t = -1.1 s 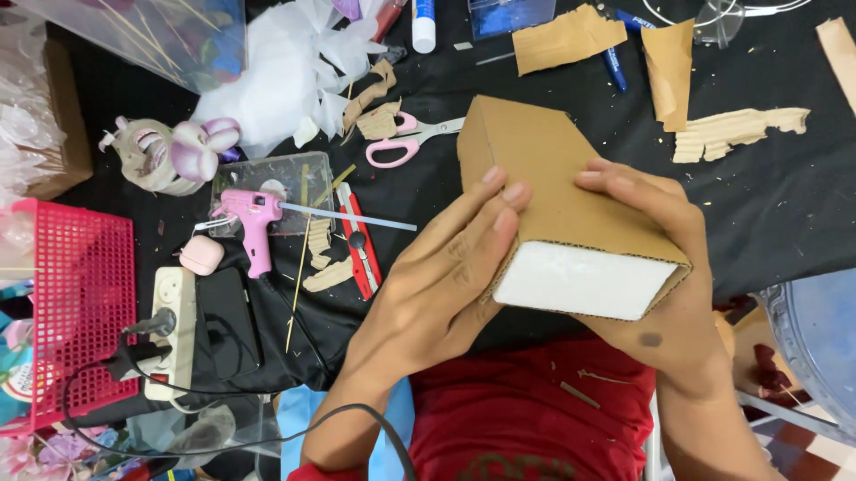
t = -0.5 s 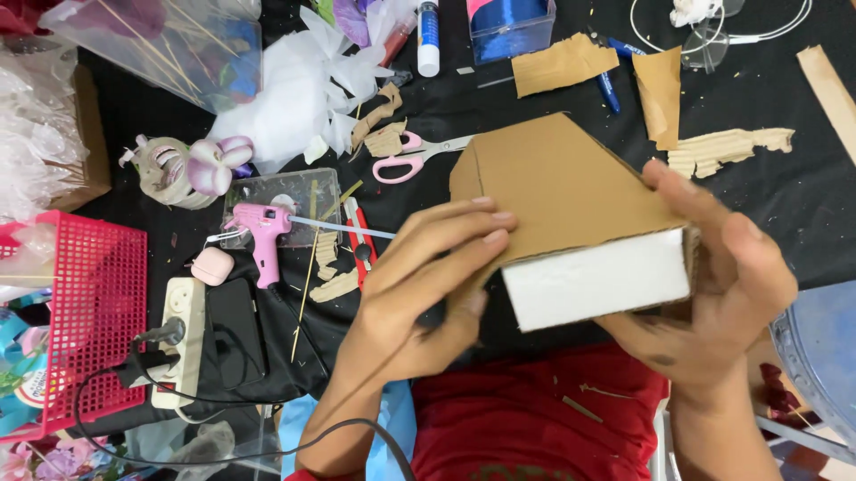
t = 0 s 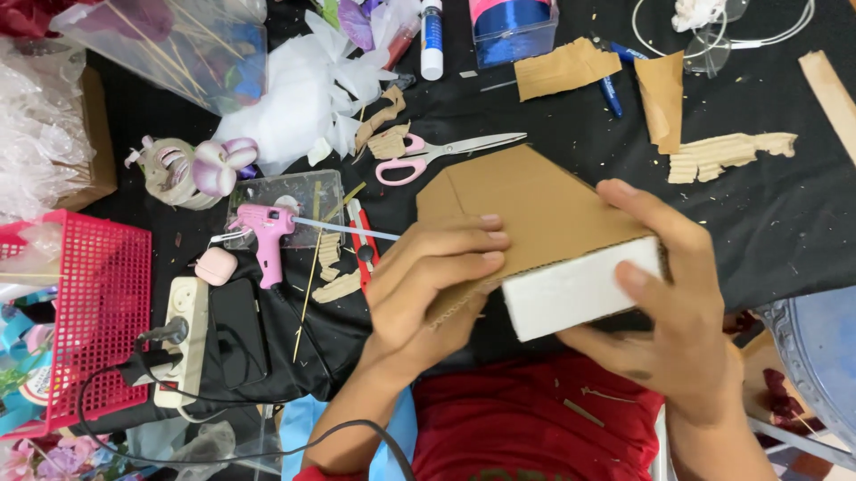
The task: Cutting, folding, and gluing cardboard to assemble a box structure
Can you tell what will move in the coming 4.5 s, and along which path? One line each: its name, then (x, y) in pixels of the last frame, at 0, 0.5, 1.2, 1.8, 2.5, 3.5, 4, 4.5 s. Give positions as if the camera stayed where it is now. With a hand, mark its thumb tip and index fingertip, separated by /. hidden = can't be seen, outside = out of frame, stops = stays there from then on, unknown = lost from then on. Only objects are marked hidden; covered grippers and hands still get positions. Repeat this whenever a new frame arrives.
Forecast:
folded brown cardboard sheet: (528, 214) (527, 212) (527, 208) (533, 203) (588, 148) (555, 161) (611, 213) (569, 265)
white foam block: (583, 289) (588, 288) (593, 293) (621, 315) hidden (510, 292) (475, 263) (467, 214)
left hand: (495, 271)/(498, 256) (513, 274)/(505, 258) (539, 333)/(525, 266) (555, 340)/(568, 300) (530, 291)/(545, 267) (557, 309)/(453, 181) (491, 268)/(452, 224) (469, 211)/(442, 156)
right hand: (559, 303)/(628, 257) (571, 275)/(585, 259) (588, 278)/(620, 259) (570, 329)/(591, 313) (590, 303)/(593, 286) (592, 321)/(608, 235) (573, 343)/(567, 327) (582, 332)/(531, 225)

